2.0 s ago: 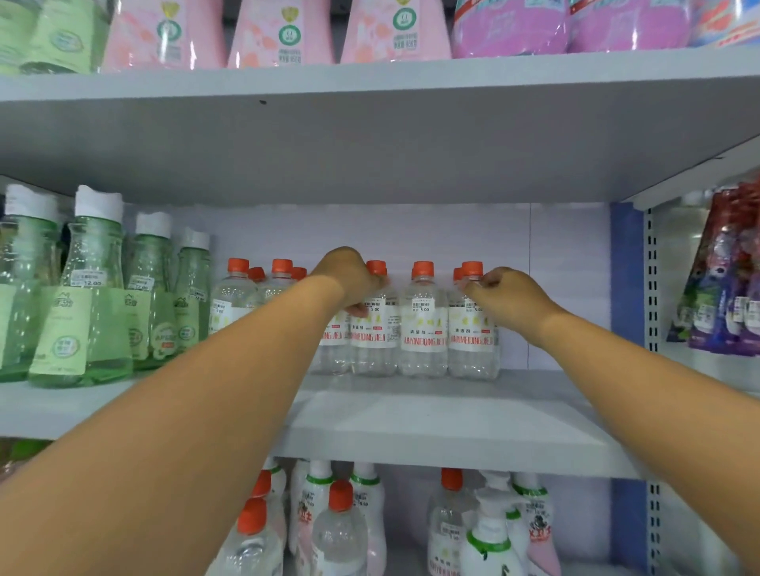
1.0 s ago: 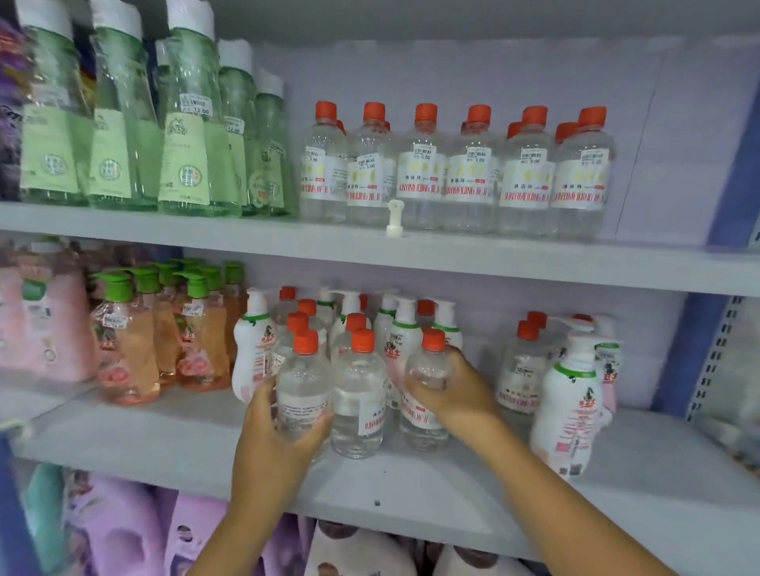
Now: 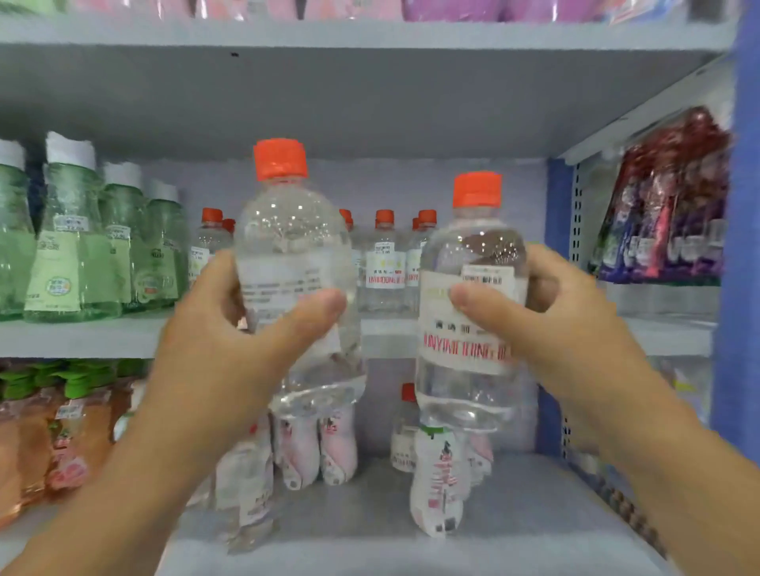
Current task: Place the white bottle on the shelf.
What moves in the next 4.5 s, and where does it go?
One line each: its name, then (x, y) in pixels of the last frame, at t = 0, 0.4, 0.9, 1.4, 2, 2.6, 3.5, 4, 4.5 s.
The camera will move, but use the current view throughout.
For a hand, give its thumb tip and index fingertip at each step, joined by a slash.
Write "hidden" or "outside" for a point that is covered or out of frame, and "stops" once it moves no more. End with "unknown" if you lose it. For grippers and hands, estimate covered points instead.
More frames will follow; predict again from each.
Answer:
clear bottle with orange cap: (299, 285) (369, 258) (385, 264) stops
clear bottle with orange cap: (471, 306) (462, 258) (439, 261) stops
left hand: (332, 306)/(310, 262) (404, 259)/(366, 248) (407, 271)/(369, 248) (411, 201)/(389, 216) (401, 206)/(387, 211) (391, 203)/(390, 206) (396, 203)/(389, 206) (395, 208)/(388, 211) (393, 207)/(390, 216)
right hand: (461, 300)/(459, 265) (440, 241)/(457, 236) (426, 251)/(435, 254) (423, 186)/(437, 210) (423, 204)/(424, 213) (428, 205)/(428, 217) (428, 207)/(430, 218) (429, 209)/(433, 218) (430, 202)/(432, 214)

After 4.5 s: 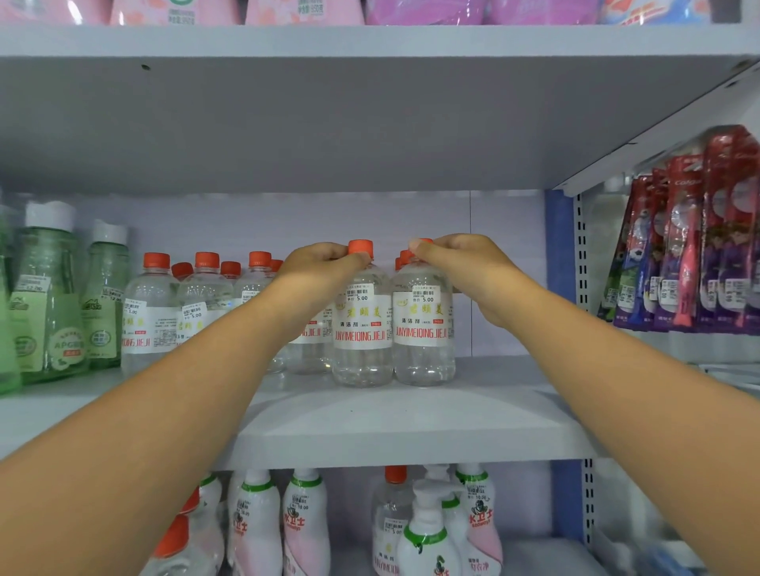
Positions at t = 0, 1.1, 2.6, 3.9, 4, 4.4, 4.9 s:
clear bottle with orange cap: (423, 316) (402, 327) stops
clear bottle with orange cap: hidden outside outside (243, 321) stops
clear bottle with orange cap: hidden outside outside (289, 319) (295, 317) stops
left hand: (366, 248)/(362, 259) outside unknown
right hand: (409, 241)/(413, 256) outside outside (267, 254)/(298, 242) (272, 252)/(303, 241) (283, 252)/(297, 254) (279, 252)/(302, 255)

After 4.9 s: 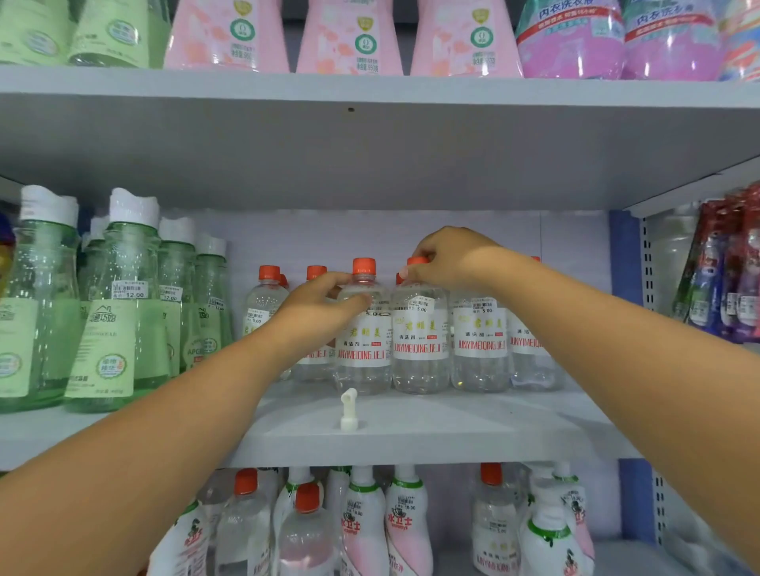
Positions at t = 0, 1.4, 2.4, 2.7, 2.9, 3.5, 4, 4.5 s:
clear bottle with orange cap: (534, 344) (533, 326) (535, 308) stops
clear bottle with orange cap: (363, 329) (367, 329) (345, 336) stops
clear bottle with orange cap: (306, 537) (306, 537) (306, 537) (300, 561) (300, 572) (308, 570) outside outside
clear bottle with orange cap: (495, 523) (495, 523) (495, 523) (495, 523) (495, 523) outside outside outside
left hand: (367, 290)/(360, 277) (370, 297)/(358, 277) outside/(270, 552) outside/(298, 552) outside/(294, 551) outside/(302, 550) outside/(310, 561) outside
right hand: (400, 267)/(413, 270) (532, 299)/(523, 298) (397, 532)/(395, 528) (384, 572)/(387, 551) (452, 523)/(493, 493) (444, 505)/(436, 502) outside outside

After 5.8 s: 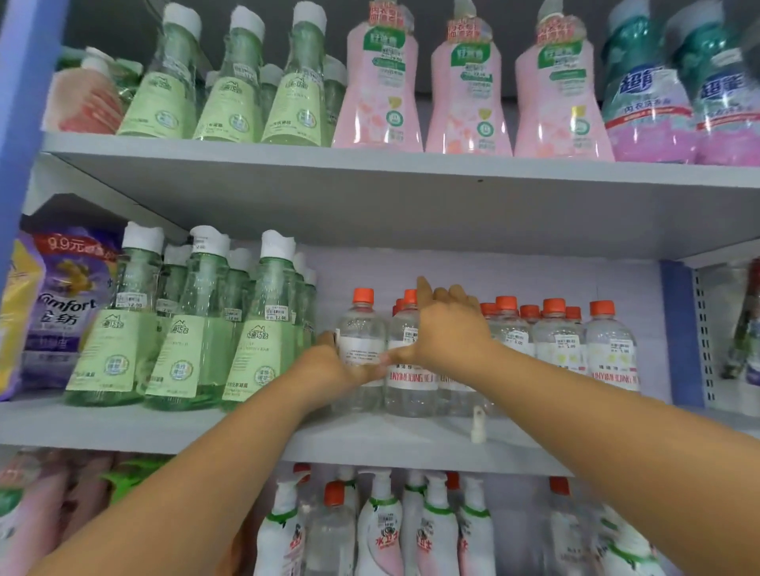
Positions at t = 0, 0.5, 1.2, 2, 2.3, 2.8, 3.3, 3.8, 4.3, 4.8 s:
clear bottle with orange cap: (461, 386) (461, 386) (461, 386) (461, 386) (461, 386) (461, 386) (462, 358) stops
white pump bottle with green collar: (280, 532) (280, 532) (280, 532) (280, 532) (280, 532) (280, 532) (280, 532) (280, 532) (280, 532) outside
white pump bottle with green collar: (437, 530) (437, 530) (437, 530) (437, 530) (437, 530) (437, 530) (437, 530) (437, 530) (437, 530) (437, 546)
left hand: (391, 371)/(350, 350) (367, 383)/(349, 345) (376, 375)/(345, 349) (369, 371)/(350, 351) (372, 372)/(344, 350) (371, 371)/(347, 351) (369, 371)/(346, 348) (368, 370)/(339, 343) (301, 549)/(311, 534) outside
right hand: (376, 354)/(421, 278) (386, 303)/(413, 301) (398, 302)/(415, 309) (399, 297)/(407, 304) (402, 299)/(407, 308) (410, 289)/(415, 286) (445, 303)/(452, 303) (591, 323)/(594, 324) (590, 507)/(576, 502) (420, 557)/(460, 526)

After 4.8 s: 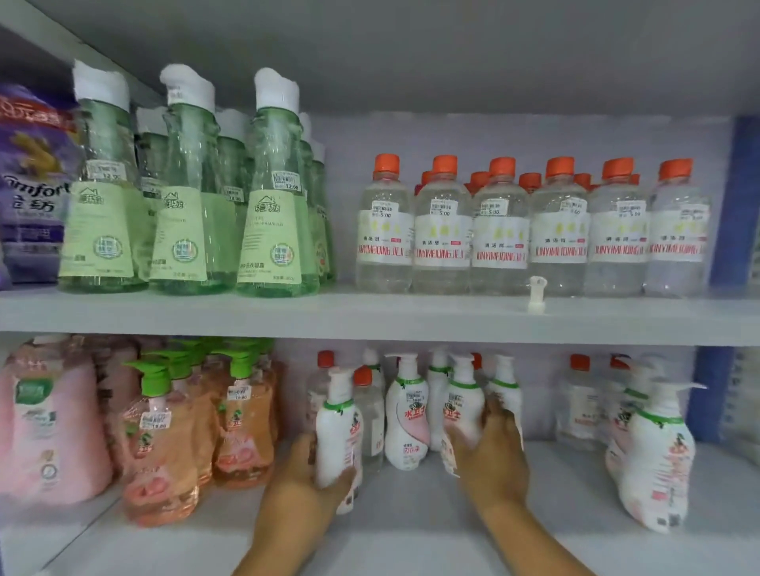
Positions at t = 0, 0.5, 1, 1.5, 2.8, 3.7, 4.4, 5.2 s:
clear bottle with orange cap: (368, 413) (362, 415) (261, 473) (244, 471) outside (661, 233) (647, 234) (652, 234)
clear bottle with orange cap: (322, 382) (322, 382) (322, 382) (317, 397) outside (752, 231) (739, 233) (742, 232)
white pump bottle with green collar: (338, 442) (424, 441) (424, 441) (424, 441) (424, 441) hidden hidden hidden
white pump bottle with green collar: (462, 416) (483, 415) stops
white pump bottle with green collar: (505, 398) (518, 402) stops
left hand: (353, 475)/(331, 442) (388, 427)/(347, 394) (294, 491)/(249, 431) (268, 496)/(241, 438) outside (734, 223)/(639, 227) (711, 253)/(636, 218) (718, 254)/(663, 222)
right hand: (446, 424)/(484, 399) (488, 435)/(504, 421) (328, 415)/(340, 394) (301, 406)/(313, 402) outside outside/(753, 226) (753, 261)/(734, 226) (745, 265)/(736, 232)

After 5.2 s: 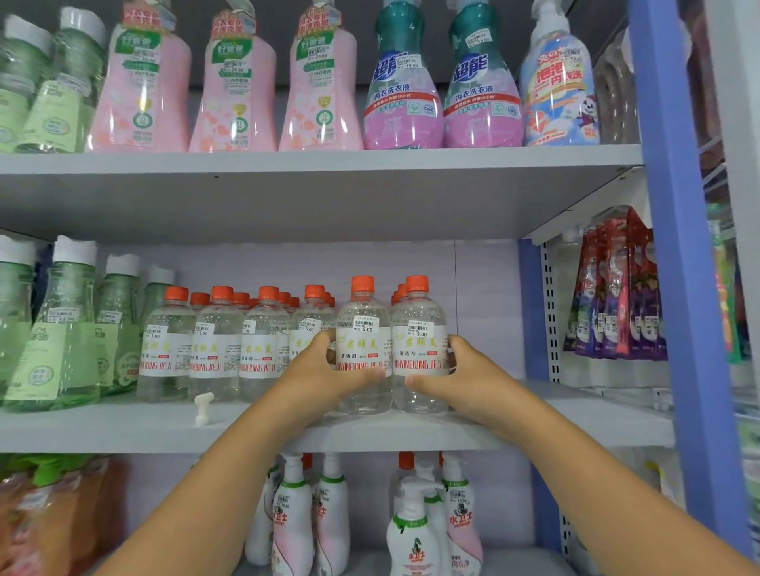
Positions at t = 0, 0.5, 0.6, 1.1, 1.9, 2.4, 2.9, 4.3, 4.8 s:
clear bottle with orange cap: hidden hidden hidden hidden hidden hidden (197, 504) outside outside
clear bottle with orange cap: hidden hidden hidden hidden hidden (262, 503) (278, 505) (269, 575) outside
white pump bottle with green collar: hidden hidden hidden hidden (202, 542) (151, 494) stops
white pump bottle with green collar: (292, 519) (292, 519) (292, 519) (292, 519) (290, 516) (362, 523) stops
white pump bottle with green collar: (261, 523) (261, 523) (261, 523) (261, 523) (261, 523) (242, 515) (158, 550) (92, 558) (92, 558)
left hand: (384, 367)/(357, 339) (381, 367)/(353, 336) (382, 368)/(350, 334) (374, 354)/(327, 297) (217, 560)/(201, 519) (212, 519)/(202, 480) (139, 546)/(129, 498) outside/(183, 540) outside
right hand: (403, 376)/(422, 344) (398, 375)/(423, 341) (398, 374)/(423, 341) (402, 371)/(427, 332) (263, 535)/(302, 506) (335, 546)/(365, 538) (289, 462)/(288, 469) outside/(283, 555) outside

